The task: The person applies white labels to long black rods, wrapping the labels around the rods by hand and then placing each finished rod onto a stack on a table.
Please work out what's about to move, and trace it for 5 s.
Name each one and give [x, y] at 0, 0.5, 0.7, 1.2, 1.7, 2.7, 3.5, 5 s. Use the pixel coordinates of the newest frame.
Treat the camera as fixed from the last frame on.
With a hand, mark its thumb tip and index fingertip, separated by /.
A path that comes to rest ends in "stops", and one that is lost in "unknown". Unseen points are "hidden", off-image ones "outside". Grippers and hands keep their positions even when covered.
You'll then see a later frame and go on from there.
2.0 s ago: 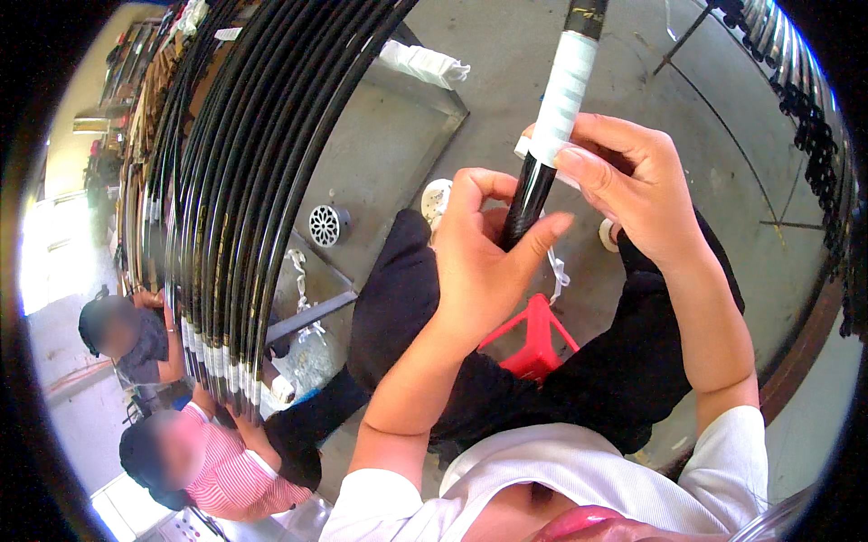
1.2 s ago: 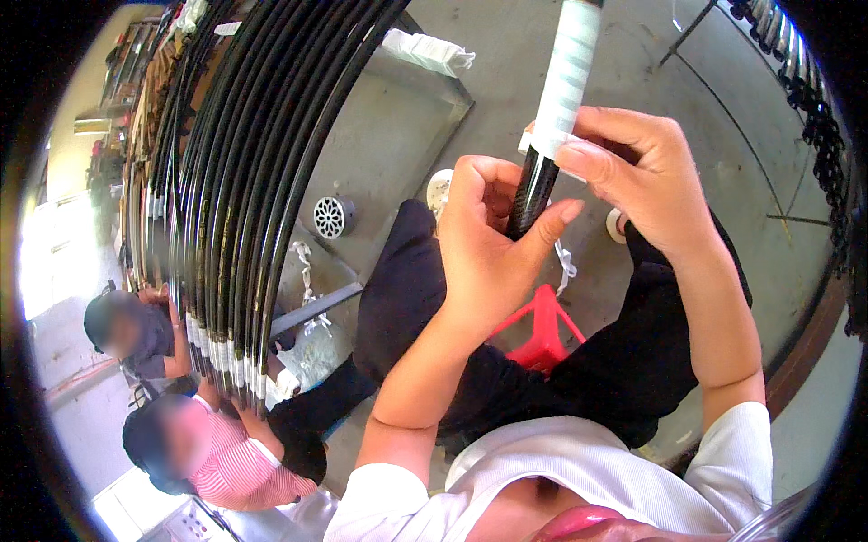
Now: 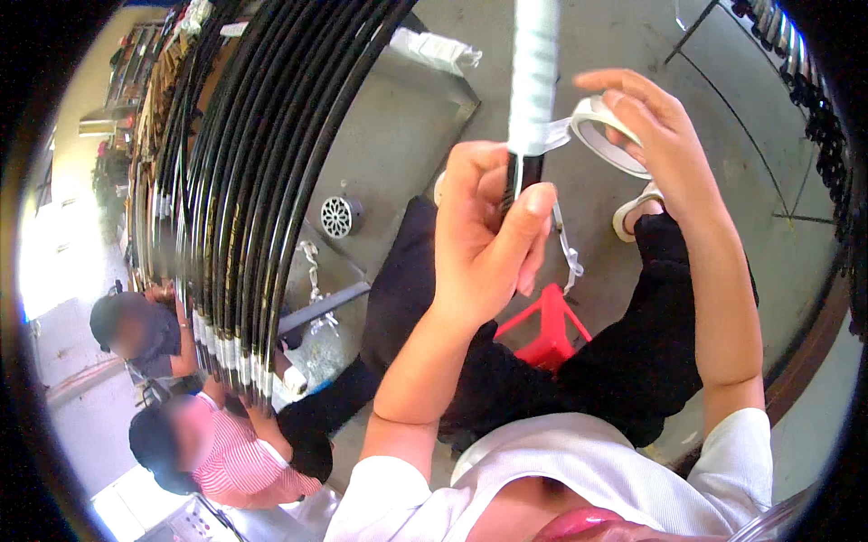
long black rod with gold markings: [532, 95] [574, 125] [607, 99] hidden hidden hidden hidden hidden
roll of white tape: [613, 137] [546, 138] [611, 136] [574, 170] [552, 190] hidden [703, 225] [596, 151]
left hand: [548, 179]/[530, 152] [504, 177]/[604, 194] [545, 156]/[631, 164] [770, 161]/[750, 100] unknown
right hand: [604, 98]/[586, 93] [578, 150]/[548, 128] [593, 149]/[585, 131] [501, 221]/[492, 211] [485, 176]/[465, 161] [672, 209]/[651, 184] [680, 199]/[657, 177] [626, 181]/[622, 92]

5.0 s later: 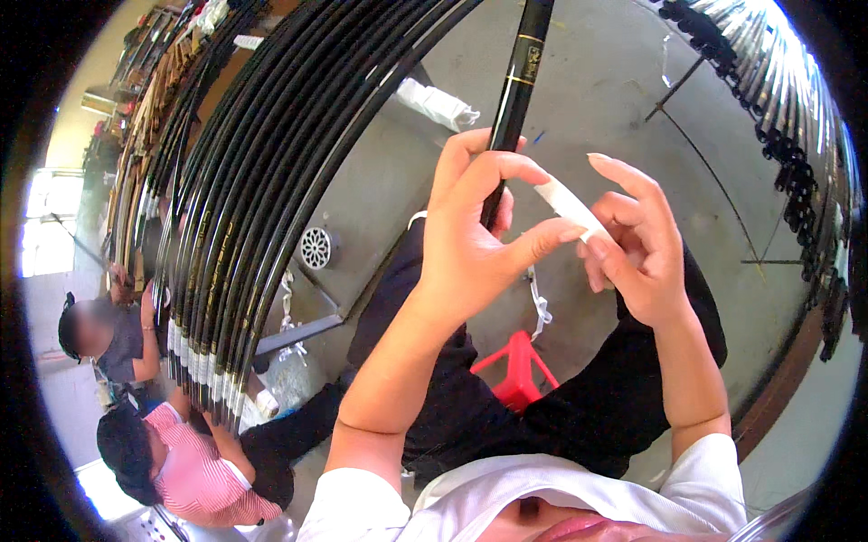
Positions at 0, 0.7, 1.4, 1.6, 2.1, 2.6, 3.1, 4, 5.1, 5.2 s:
long black rod with gold markings: [515, 98] [559, 135] [610, 166] [608, 165] [620, 174] [623, 178] [624, 179] [578, 195] [591, 209] [583, 209]
roll of white tape: [572, 213] [612, 200] [649, 216] [651, 213] [659, 222] [664, 228] [664, 228] [691, 232] stops
left hand: [568, 227]/[537, 179] [558, 207]/[526, 147] [576, 257]/[592, 190] [590, 256]/[605, 188] [585, 253]/[608, 188] [588, 259]/[604, 190] [588, 262]/[603, 195] [590, 274]/[557, 228] [596, 277]/[570, 241] [592, 269]/[562, 238]
right hand: [596, 240]/[600, 162] [618, 215]/[618, 211] [618, 196]/[624, 211] [619, 197]/[626, 213] [627, 208]/[635, 225] [630, 211]/[636, 228] [630, 211]/[639, 230] [663, 225]/[678, 240] [658, 227]/[675, 246] [657, 230]/[676, 249]

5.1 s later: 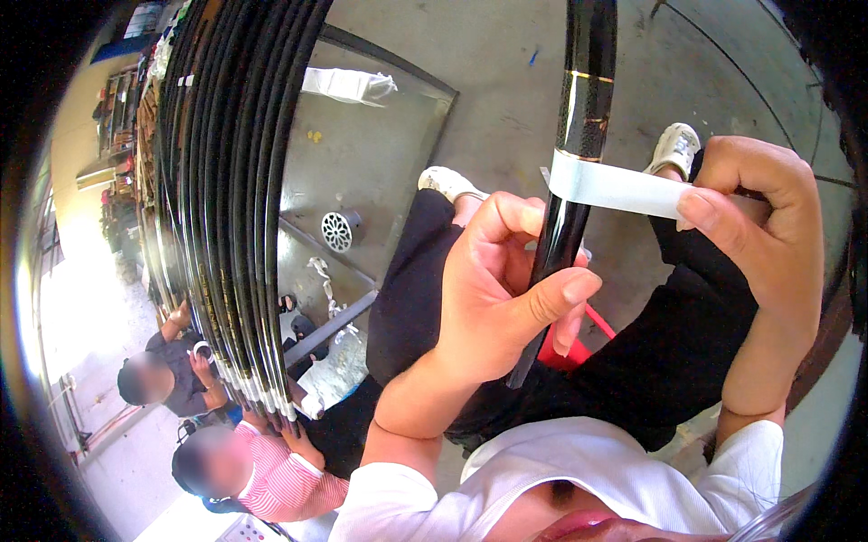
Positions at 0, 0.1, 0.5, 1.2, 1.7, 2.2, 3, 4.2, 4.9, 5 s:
long black rod with gold markings: [575, 173] [565, 173] [568, 176] [580, 184] [585, 188] [618, 180] [621, 119] [632, 150] [622, 140] [624, 142]
roll of white tape: [739, 209] [737, 210] [713, 203] [691, 202] [702, 213] [616, 198] [622, 160] [606, 162] [607, 154] [608, 167]
left hand: [591, 279]/[550, 227] [587, 265]/[540, 221] [575, 265]/[561, 233] [595, 301]/[567, 219] [573, 291]/[575, 248] [616, 295]/[603, 240] [611, 236]/[565, 199] [570, 260]/[608, 233] [582, 265]/[589, 216] [582, 254]/[588, 200]
right hand: [683, 199]/[713, 216] [682, 204]/[715, 222] [675, 196]/[708, 216] [661, 212]/[695, 225] [644, 214]/[681, 226] [631, 189]/[602, 161] [634, 151]/[606, 118] [637, 163]/[607, 119] [633, 159]/[609, 137] [635, 163]/[610, 136]

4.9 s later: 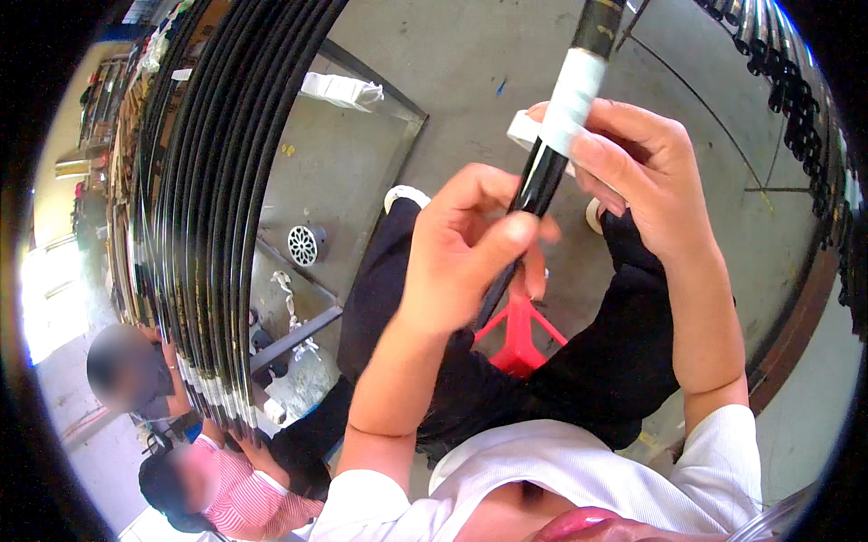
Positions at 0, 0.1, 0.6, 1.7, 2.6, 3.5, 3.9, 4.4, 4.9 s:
long black rod with gold markings: [560, 133] [562, 133] [551, 121] [551, 124] [543, 123] [537, 133] [550, 135] [552, 139] hidden
roll of white tape: [549, 145] [549, 154] [556, 156] [557, 156] [552, 161] [587, 164] [599, 141] [513, 157] [577, 199]
left hand: [529, 218]/[537, 199] [528, 207]/[536, 186] [546, 217]/[510, 184] [539, 201]/[513, 176] [549, 212]/[506, 179] [511, 191]/[543, 187] [528, 188]/[537, 171] [492, 198]/[575, 205] [755, 159]/[724, 84]
right hand: [568, 145]/[552, 135] [569, 146]/[553, 133] [558, 146]/[551, 131] [552, 145]/[550, 142] [548, 150]/[542, 145] [549, 179]/[549, 139] [576, 139]/[575, 142] [563, 159]/[529, 165] [514, 232]/[508, 224]

